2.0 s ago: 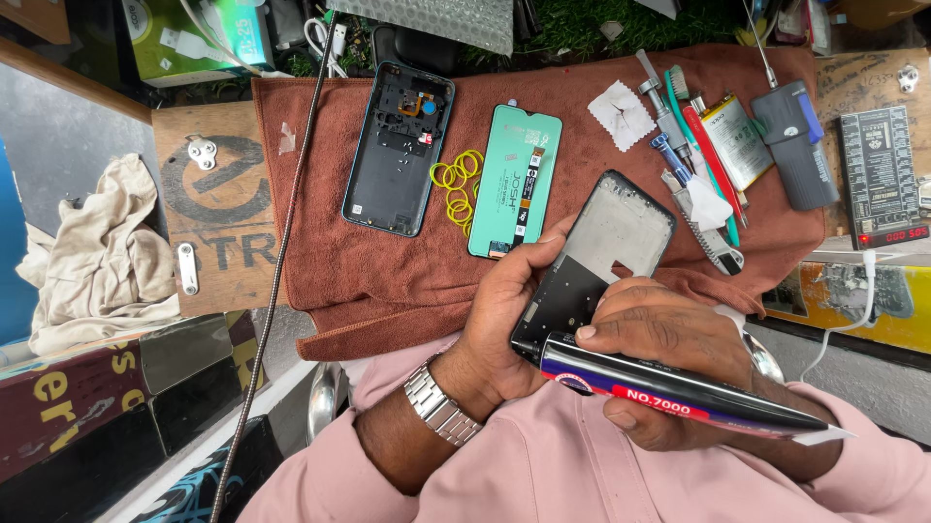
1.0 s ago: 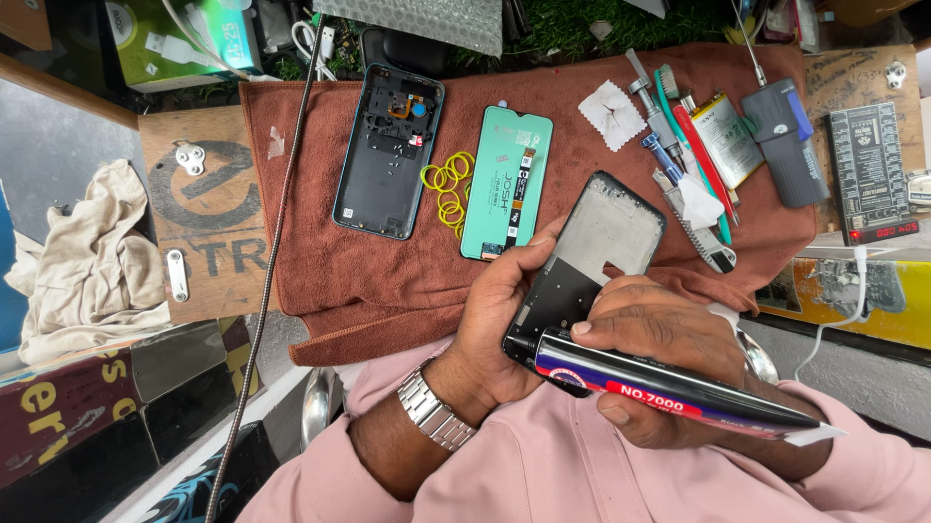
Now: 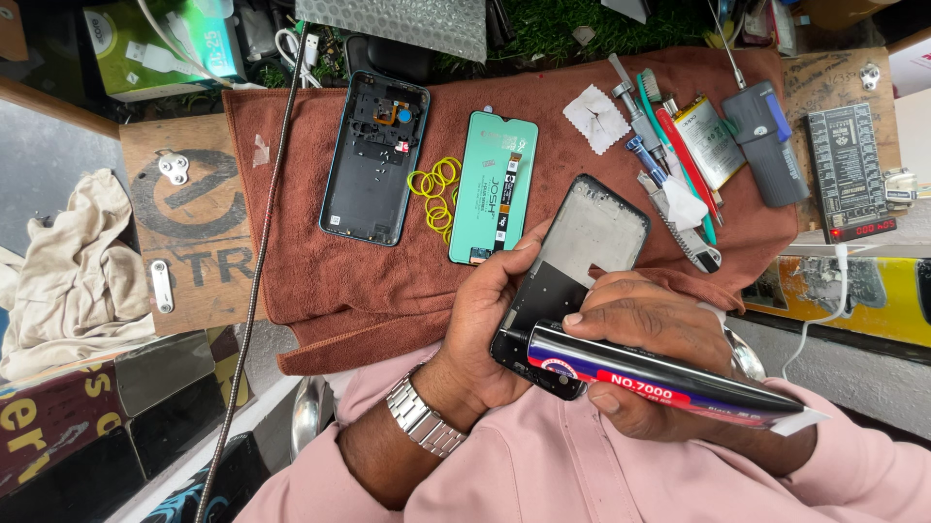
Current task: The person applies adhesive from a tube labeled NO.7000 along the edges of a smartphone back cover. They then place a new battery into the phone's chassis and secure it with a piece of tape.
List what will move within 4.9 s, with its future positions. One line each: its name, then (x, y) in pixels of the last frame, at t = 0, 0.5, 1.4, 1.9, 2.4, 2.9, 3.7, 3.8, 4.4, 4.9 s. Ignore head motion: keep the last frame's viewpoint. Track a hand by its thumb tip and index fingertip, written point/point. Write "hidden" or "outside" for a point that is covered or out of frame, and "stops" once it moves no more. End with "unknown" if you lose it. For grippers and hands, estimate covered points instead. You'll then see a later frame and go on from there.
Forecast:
NO.7000 adhesive tube: (662, 379) (661, 379) (668, 372) (672, 367) (678, 353) (679, 348) (684, 341) (684, 340) (687, 333) (720, 367)
right hand: (587, 396)/(571, 325) (587, 393)/(571, 321) (595, 381)/(582, 312) (599, 380)/(585, 307) (598, 362)/(594, 287) (598, 357)/(594, 285) (613, 342)/(608, 275) (613, 342)/(609, 275) (615, 329)/(611, 264) (652, 379)/(646, 300)

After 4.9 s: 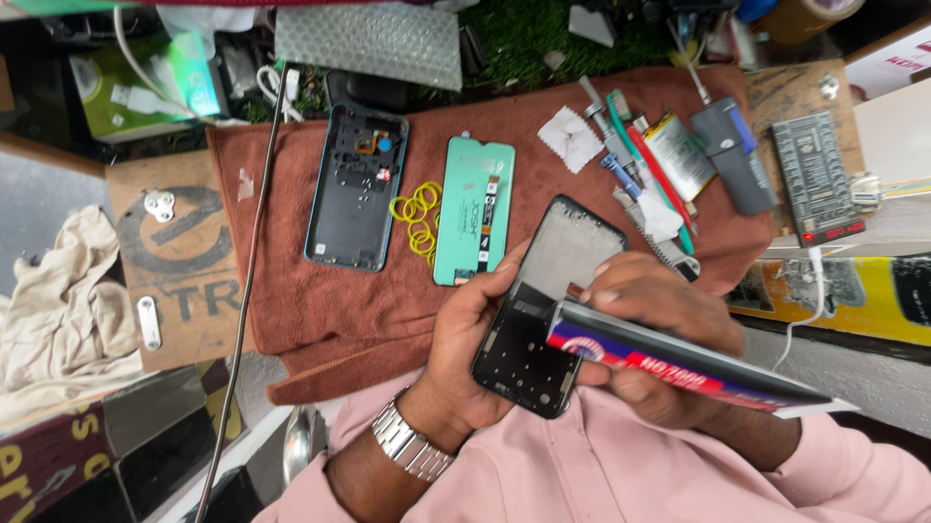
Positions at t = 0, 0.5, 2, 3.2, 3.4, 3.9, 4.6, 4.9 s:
NO.7000 adhesive tube: (689, 368) (710, 274) (687, 285) (685, 303) (678, 305) (675, 304) (674, 310) (675, 316)
right hand: (627, 384)/(617, 307) (661, 266)/(647, 208) (635, 279)/(620, 232) (625, 301)/(613, 241) (621, 301)/(607, 245) (617, 301)/(606, 245) (615, 307)/(604, 253) (614, 313)/(599, 256)

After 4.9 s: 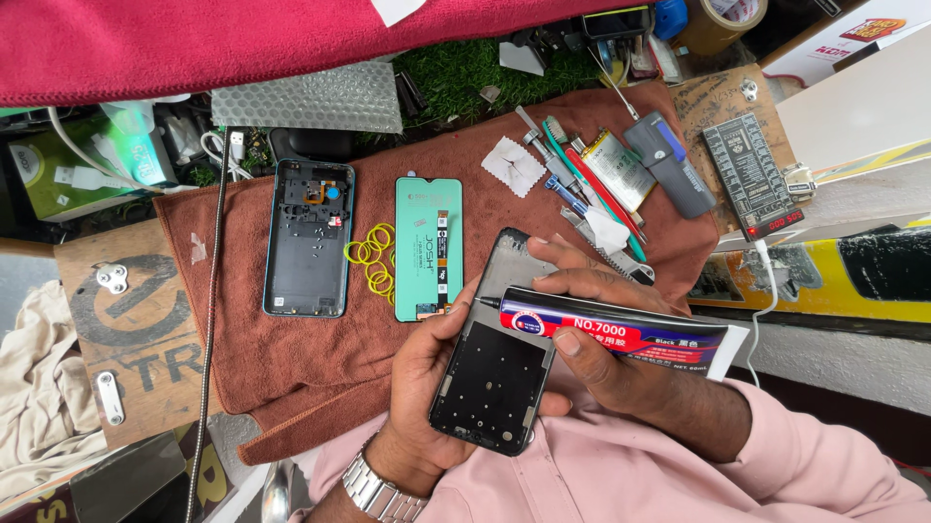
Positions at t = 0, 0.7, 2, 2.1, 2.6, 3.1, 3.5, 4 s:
black and silver phone frame: (502, 341) (502, 339) (500, 340) (500, 339) (475, 319) (477, 317) (516, 326) (527, 336)
NO.7000 adhesive tube: (615, 330) (612, 338) (607, 344) (609, 339) (646, 251) (620, 240) (718, 301) (604, 321)
left hand: (455, 302)/(509, 268) (455, 306)/(508, 262) (454, 305)/(509, 263) (451, 304)/(507, 261) (426, 307)/(479, 250) (499, 370)/(422, 246) (530, 372)/(480, 255) (528, 393)/(533, 361)
right hand: (559, 335)/(541, 280) (554, 346)/(536, 295) (550, 353)/(533, 302) (553, 346)/(537, 293) (638, 234)/(596, 197) (610, 218)/(553, 215) (669, 302)/(635, 225) (538, 339)/(520, 276)

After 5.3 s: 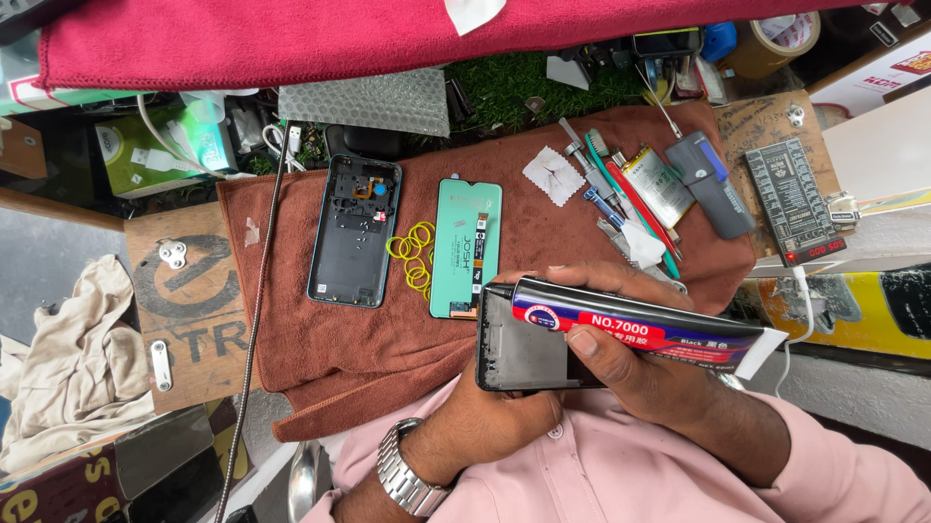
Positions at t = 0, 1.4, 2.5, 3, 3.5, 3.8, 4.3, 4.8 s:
left hand: (556, 397)/(564, 370) (572, 389)/(534, 269) (572, 395)/(543, 271) (572, 395)/(544, 272) (571, 395)/(545, 275) (573, 393)/(547, 273) (560, 395)/(539, 272) (560, 395)/(539, 277)
right hand: (575, 335)/(551, 280) (584, 374)/(553, 313) (582, 375)/(552, 321) (586, 370)/(554, 317) (585, 371)/(554, 319) (584, 364)/(554, 313) stops

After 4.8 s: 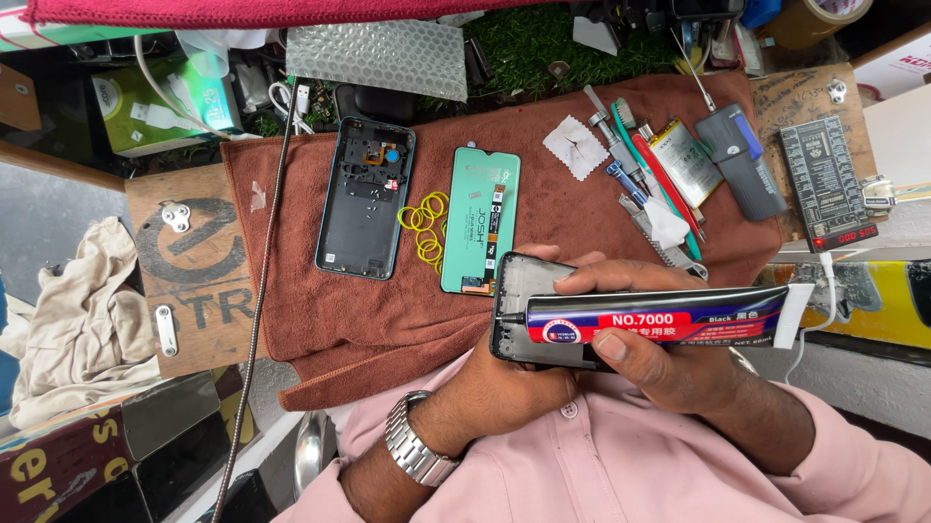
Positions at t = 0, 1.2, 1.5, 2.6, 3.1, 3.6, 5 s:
black and silver phone frame: (575, 315) (578, 316) (578, 317) (579, 317) (579, 318) (580, 318) (550, 295)
NO.7000 adhesive tube: (660, 317) (668, 307) (667, 304) (667, 302) (667, 299) (668, 296) (694, 221)
left hand: (573, 376)/(557, 254) (574, 380)/(557, 255) (576, 378)/(557, 255) (568, 376)/(553, 255) (567, 371)/(571, 267) (567, 376)/(594, 335) (570, 354)/(511, 233)
right hand: (601, 339)/(571, 285) (609, 318)/(577, 271) (608, 315)/(577, 270) (609, 310)/(578, 263) (609, 307)/(579, 256) (611, 301)/(585, 246) (681, 208)/(643, 174)

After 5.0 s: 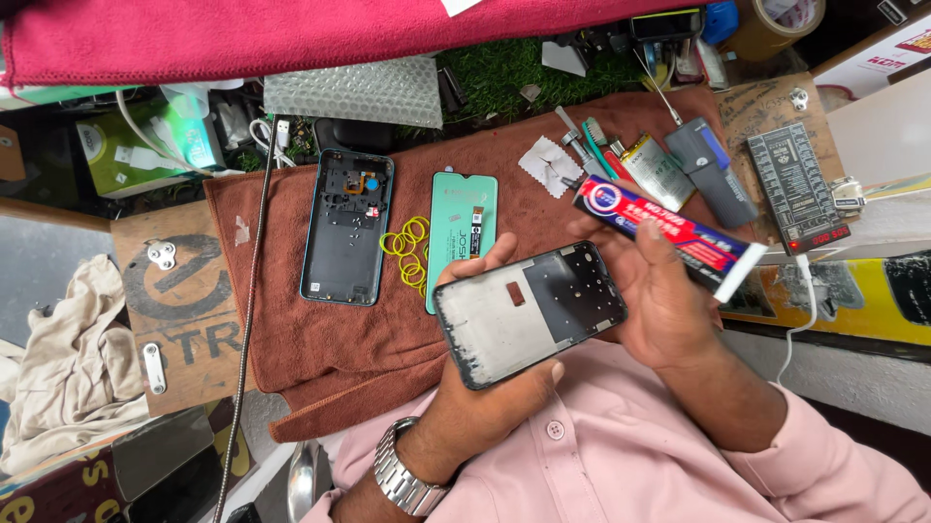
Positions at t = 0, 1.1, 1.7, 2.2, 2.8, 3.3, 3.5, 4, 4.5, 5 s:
black and silver phone frame: (529, 312) (526, 279) (505, 310) (550, 355) stops
NO.7000 adhesive tube: (663, 234) (650, 288) (737, 260) (718, 303) (674, 309) (666, 310) stops
left hand: (553, 369)/(489, 254) (378, 285)/(495, 230) (430, 277)/(522, 248) (469, 312)/(606, 324) (482, 327)/(540, 267) (481, 326)/(545, 267) (482, 327)/(540, 267) (480, 325)/(538, 264) (480, 325)/(543, 269) (477, 320)/(573, 292)
right hand: (650, 222)/(613, 191) (608, 297)/(567, 241) (708, 273)/(667, 216) (651, 304)/(640, 230) (606, 307)/(600, 232) (597, 314)/(591, 239) stops

